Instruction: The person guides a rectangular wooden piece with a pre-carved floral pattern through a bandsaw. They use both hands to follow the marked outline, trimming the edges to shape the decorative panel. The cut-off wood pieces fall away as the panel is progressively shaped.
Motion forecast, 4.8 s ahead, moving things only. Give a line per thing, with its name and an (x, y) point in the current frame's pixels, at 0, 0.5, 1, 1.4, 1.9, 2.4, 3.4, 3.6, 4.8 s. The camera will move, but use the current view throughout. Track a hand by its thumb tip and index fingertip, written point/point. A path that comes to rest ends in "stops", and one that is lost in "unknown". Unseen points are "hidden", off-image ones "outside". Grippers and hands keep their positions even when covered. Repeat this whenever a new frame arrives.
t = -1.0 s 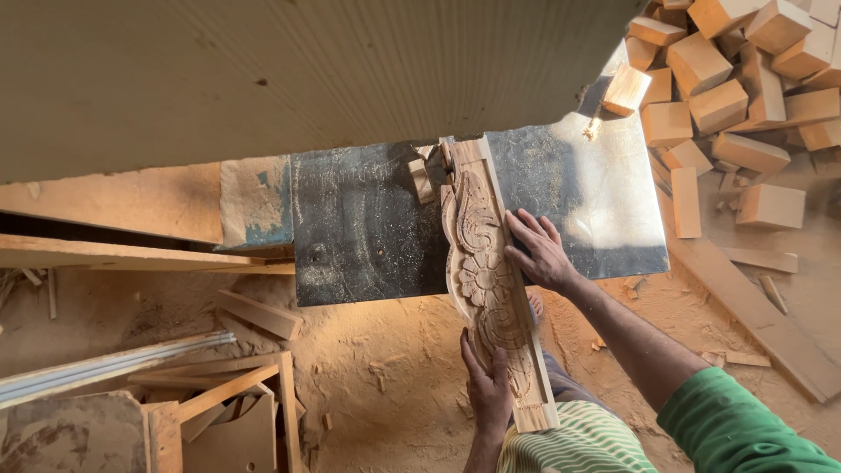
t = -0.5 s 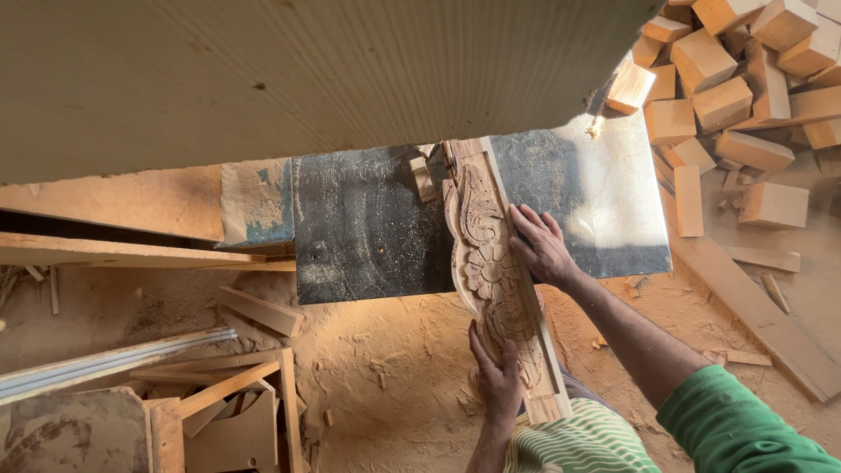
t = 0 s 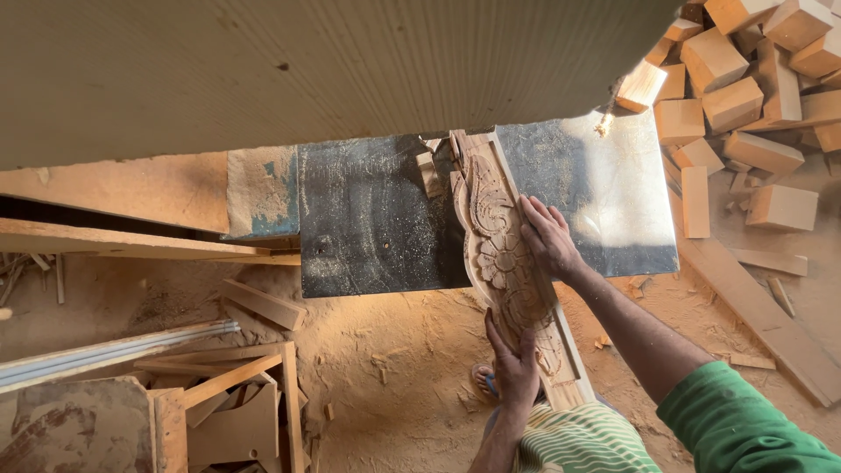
carved floral wooden panel: (509, 261) (492, 271) (490, 277) (492, 274) (498, 268) (502, 264) (481, 285) (476, 292) (490, 238)
left hand: (529, 332)/(485, 313) (500, 343)/(464, 324) (499, 349)/(462, 328) (503, 348)/(465, 327) (511, 339)/(474, 320) (520, 335)/(480, 316) (481, 358)/(446, 338) (479, 365)/(444, 343) (479, 295)/(446, 265)
right hand: (522, 224)/(524, 193) (509, 242)/(512, 205) (509, 246)/(513, 211) (511, 244)/(516, 208) (514, 234)/(518, 199) (517, 228)/(521, 195) (501, 259)/(511, 221) (501, 269)/(512, 231) (595, 258)/(627, 208)

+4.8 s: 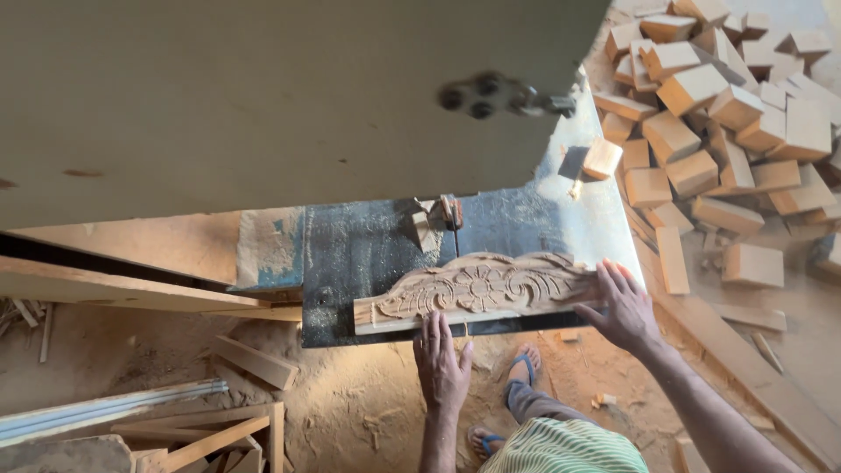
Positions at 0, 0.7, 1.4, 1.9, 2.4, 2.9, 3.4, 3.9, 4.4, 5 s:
carved floral wooden panel: (480, 289) (388, 294) (388, 374) (392, 331) (392, 281) (381, 246) (395, 281) (416, 255) (418, 233) (424, 249)
small rectangular wood offcut: (424, 231) (424, 231) (424, 231) (415, 209) hidden hidden hidden hidden hidden hidden
left hand: (471, 343)/(440, 314) (452, 354)/(384, 343) outside/(343, 442) (350, 456)/(318, 407) (353, 383)/(313, 356) (390, 350)/(345, 336) (400, 400)/(355, 369) (448, 339)/(398, 316) (443, 299)/(394, 271) (443, 298)/(398, 264)
right hand: (576, 307)/(600, 261) (507, 425)/(492, 397) (626, 428)/(626, 421) (615, 427)/(615, 425) (630, 419)/(630, 417) (611, 410)/(611, 410) (614, 437)/(615, 435) (583, 337)/(578, 327) (542, 309)/(555, 271) (552, 283)/(565, 256)

